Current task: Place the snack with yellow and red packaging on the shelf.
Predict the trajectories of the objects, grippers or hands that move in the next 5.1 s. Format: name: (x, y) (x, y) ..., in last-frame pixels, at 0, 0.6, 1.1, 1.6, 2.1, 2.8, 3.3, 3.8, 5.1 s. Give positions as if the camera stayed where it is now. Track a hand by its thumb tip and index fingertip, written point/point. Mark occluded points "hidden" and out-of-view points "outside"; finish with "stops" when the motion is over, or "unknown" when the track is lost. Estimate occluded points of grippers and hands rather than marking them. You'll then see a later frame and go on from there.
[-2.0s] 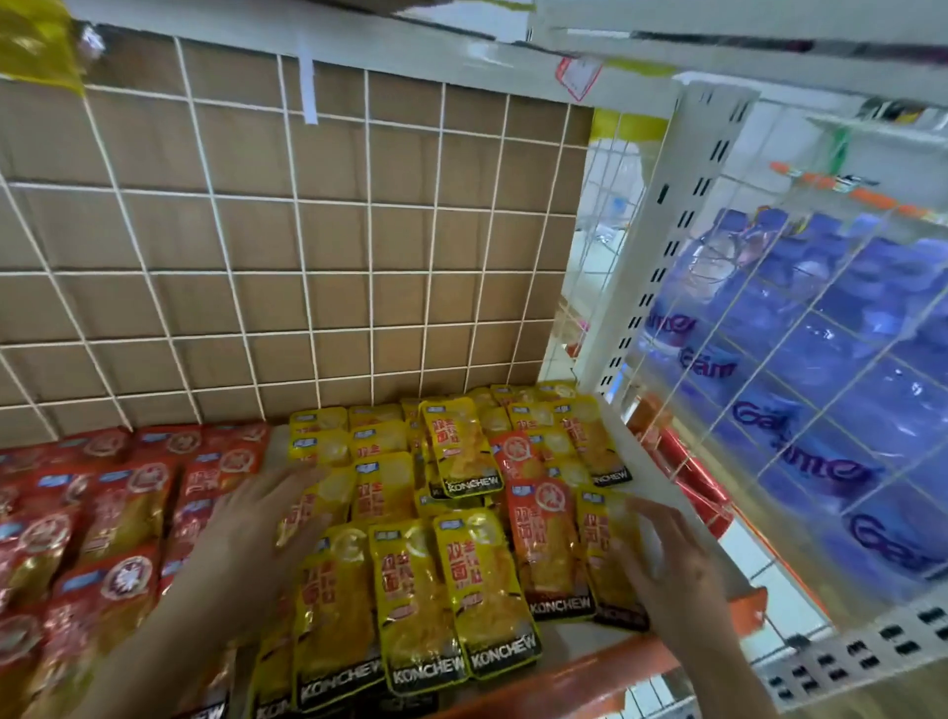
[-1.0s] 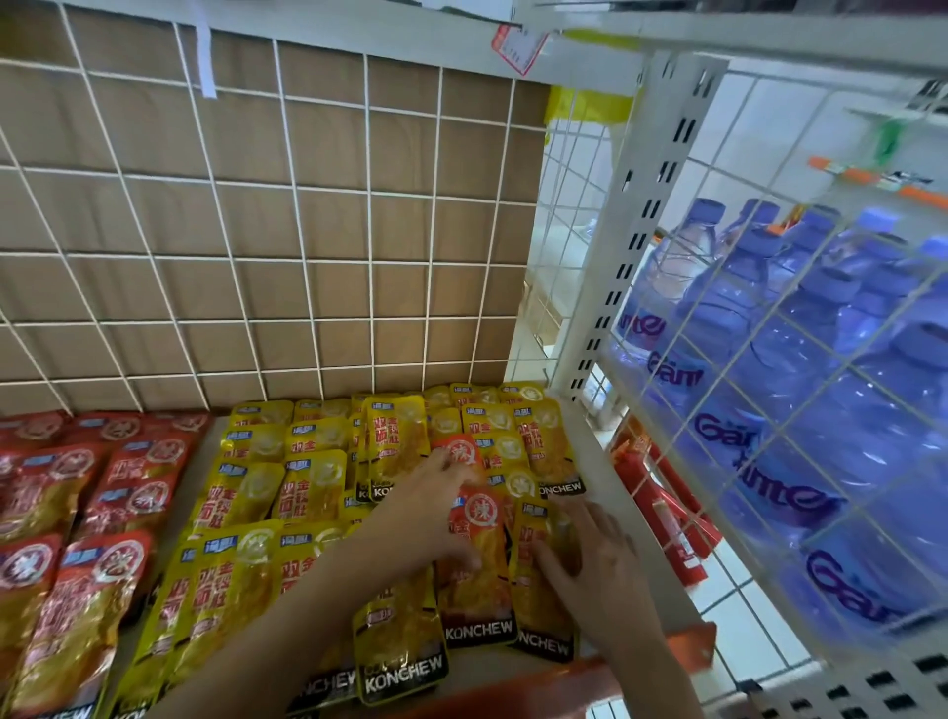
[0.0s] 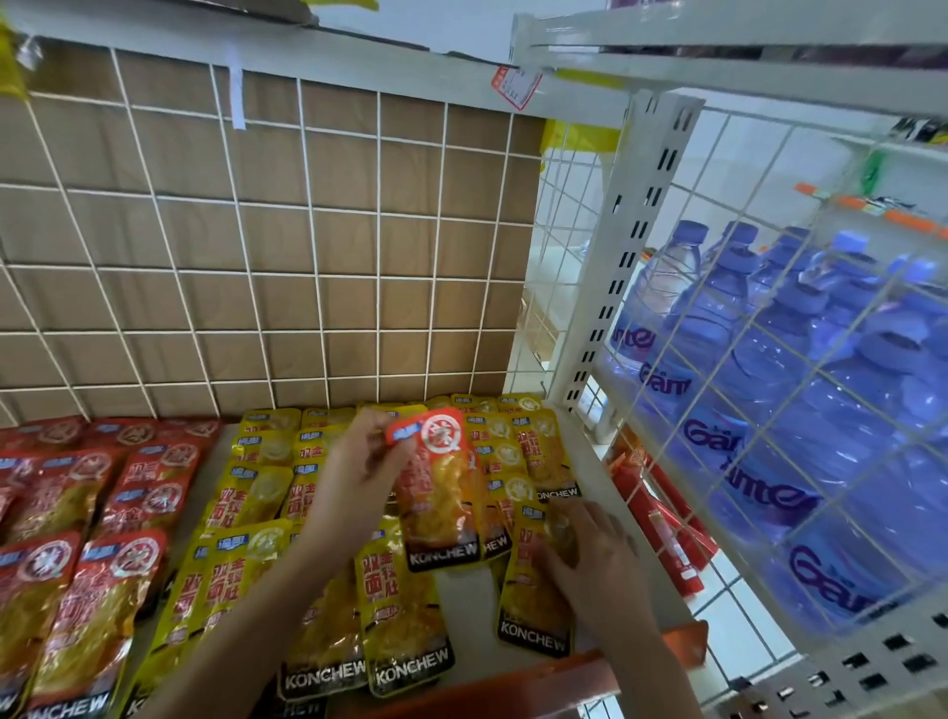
red and yellow KONCHEW snack packet: (436, 489) (227, 545) (147, 595) outside outside stops
red and yellow KONCHEW snack packet: (463, 481) (468, 504) (508, 467) (350, 518) (88, 649) (78, 655) (97, 644) stops
left hand: (410, 435)/(406, 437) (198, 486)/(207, 482) (116, 532)/(117, 531) outside outside/(6, 563) outside outside outside outside
right hand: (531, 538)/(543, 508) (442, 490)/(478, 466) (489, 447)/(501, 444) (331, 503)/(350, 511) (39, 616)/(112, 534) outside/(106, 559) (79, 626)/(184, 560) (32, 623)/(120, 549) outside

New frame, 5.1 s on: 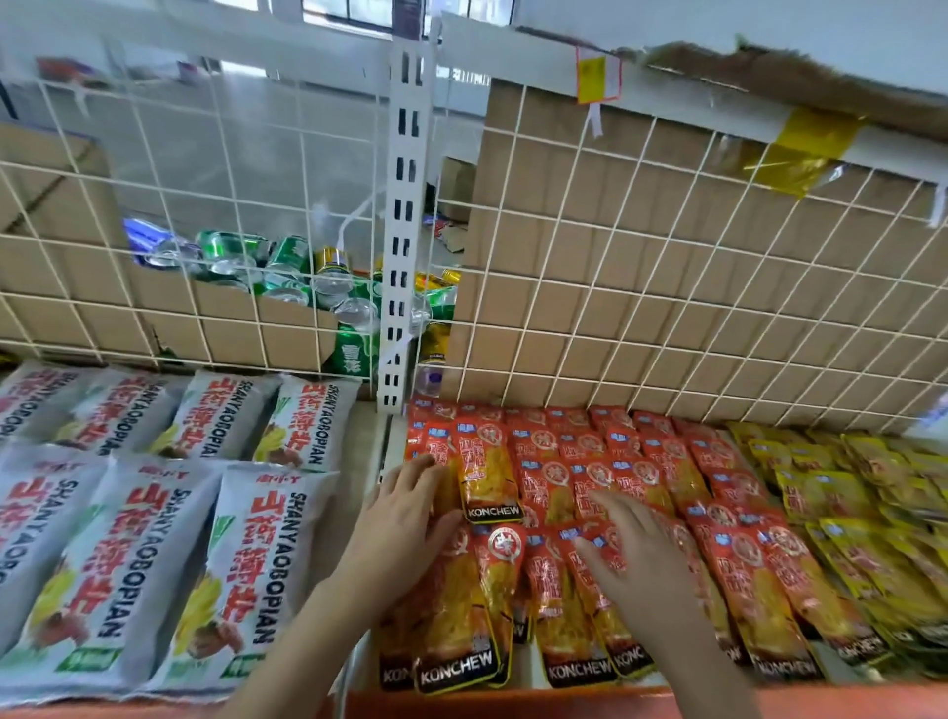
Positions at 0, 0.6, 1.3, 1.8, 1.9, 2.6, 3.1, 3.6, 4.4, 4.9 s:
red and yellow KONCHEW snack packet: (487, 468) (487, 468) (488, 458) (497, 438) (507, 442) (629, 554) (619, 554) (660, 553) stops
red and yellow KONCHEW snack packet: (452, 611) (452, 611) (452, 611) (452, 611) (452, 611) (458, 600) (457, 595) (569, 589) (617, 559) (593, 592)
red and yellow KONCHEW snack packet: (501, 593) (501, 593) (501, 593) (501, 593) (501, 593) (501, 593) (501, 593) (481, 612) (529, 591) (516, 599)
red and yellow KONCHEW snack packet: hidden hidden hidden hidden hidden hidden hidden (407, 571) (416, 578) (437, 602)
left hand: (463, 500)/(448, 449) (457, 488)/(433, 429) (432, 460)/(429, 423) (468, 437)/(471, 438) (480, 431)/(483, 447) (491, 615)/(438, 496) (461, 562)/(446, 513) (503, 529)/(503, 490) (543, 593)/(503, 506) (469, 550)/(422, 475)
right hand: (568, 526)/(581, 484) (516, 487)/(523, 441) (477, 459)/(504, 430) (508, 413)/(503, 418) (516, 411)/(512, 414) (641, 512)/(637, 486) (641, 532)/(634, 510) (514, 552)/(528, 488) (580, 517)/(607, 460) (530, 520)/(531, 477)

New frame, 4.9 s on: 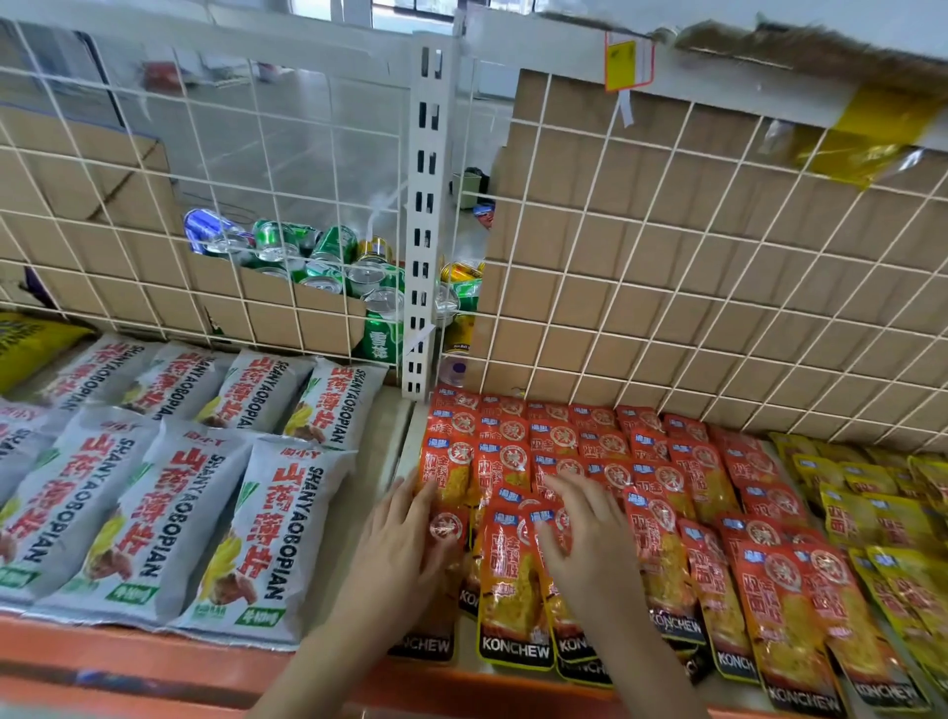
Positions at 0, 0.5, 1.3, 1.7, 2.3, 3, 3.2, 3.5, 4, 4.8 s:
red and yellow KONCHEW snack packet: (567, 590) (583, 579) stops
red and yellow KONCHEW snack packet: (432, 583) (421, 582) (422, 584) (423, 584) (423, 581) (429, 532) (430, 533) (436, 530) stops
left hand: (466, 536)/(435, 461) (460, 511)/(466, 447) (470, 504)/(482, 450) (470, 505)/(477, 455) (466, 562)/(426, 474) (444, 464)/(443, 430) (439, 463)/(429, 427) (460, 536)/(429, 447) (447, 523)/(426, 448) (456, 542)/(455, 508)
right hand: (536, 515)/(541, 472) (464, 500)/(478, 440) (479, 487)/(493, 441) (481, 489)/(495, 441) (481, 488)/(495, 441) (480, 489)/(493, 441) (482, 471)/(488, 437) (463, 440)/(458, 414) (455, 516)/(481, 443) (466, 435)/(465, 421)

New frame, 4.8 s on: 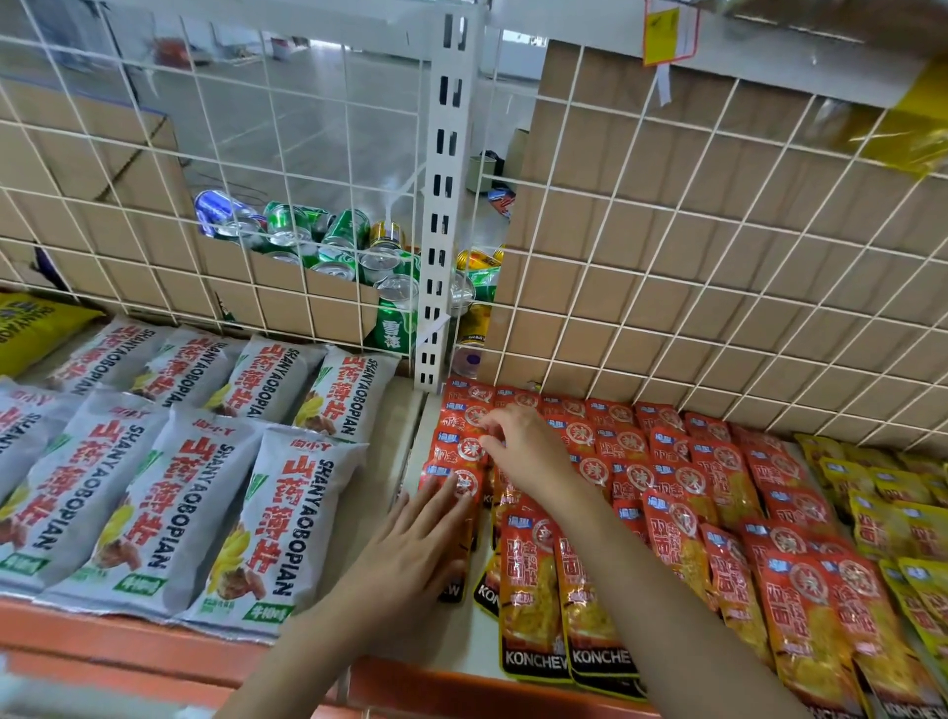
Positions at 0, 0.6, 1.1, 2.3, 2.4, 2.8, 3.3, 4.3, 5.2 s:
red and yellow KONCHEW snack packet: (680, 551) (680, 551) (680, 551) (698, 585) (698, 582) (571, 542) (446, 589) (438, 590) (436, 585)
left hand: (468, 541)/(467, 504) (475, 540)/(466, 503) (474, 560)/(478, 475) (485, 545)/(478, 501) (485, 544)/(478, 503) (458, 527)/(459, 471) (459, 618)/(449, 529) (457, 656)/(455, 506) (457, 451)/(454, 404)
right hand: (479, 430)/(479, 415) (473, 424)/(477, 429) (474, 426)/(477, 430) (664, 500)/(668, 497) (676, 489)/(679, 498) (581, 455)/(579, 467) (449, 492)/(451, 491) (464, 485)/(457, 452) (471, 454)/(475, 414)

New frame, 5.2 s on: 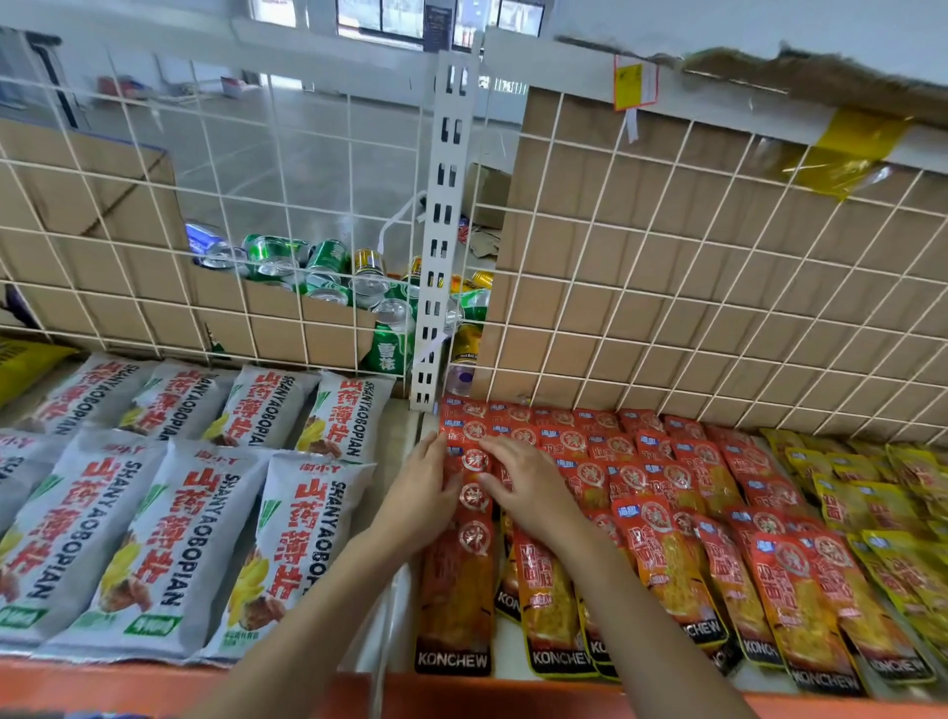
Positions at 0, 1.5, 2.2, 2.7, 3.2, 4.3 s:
red and yellow KONCHEW snack packet: (551, 597) (551, 587) (618, 543) (673, 559) (674, 560) hidden
red and yellow KONCHEW snack packet: (508, 578) (508, 578) (541, 571) (534, 571) (523, 544) (530, 555)
left hand: (463, 464)/(455, 419) (535, 522)/(537, 478) (564, 481)/(571, 450) (562, 495)/(555, 467) (519, 472)/(516, 469) (545, 577)/(533, 533)
right hand: (476, 466)/(475, 427) (567, 557)/(581, 489) (607, 507)/(616, 462) (662, 525)/(680, 482) (655, 525)/(670, 483) (527, 474)/(538, 477)

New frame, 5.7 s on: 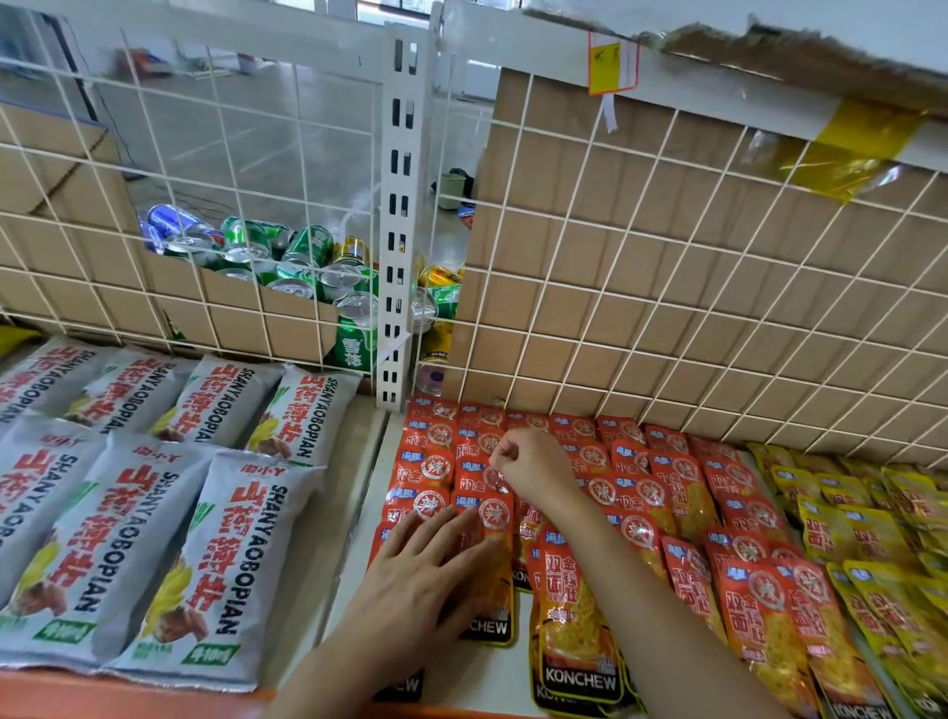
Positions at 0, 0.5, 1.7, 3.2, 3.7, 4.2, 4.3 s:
left hand: (492, 594)/(496, 552) (499, 545)/(497, 524) (525, 522)/(523, 472) (505, 586)/(468, 537) (503, 595)/(476, 542) (496, 568)/(485, 531) (492, 563)/(483, 529)
right hand: (494, 451)/(494, 459) (502, 426)/(499, 420) (495, 428)/(495, 431) (498, 484)/(496, 481) (502, 479)/(501, 478) (621, 518)/(631, 499) (618, 533)/(629, 511)

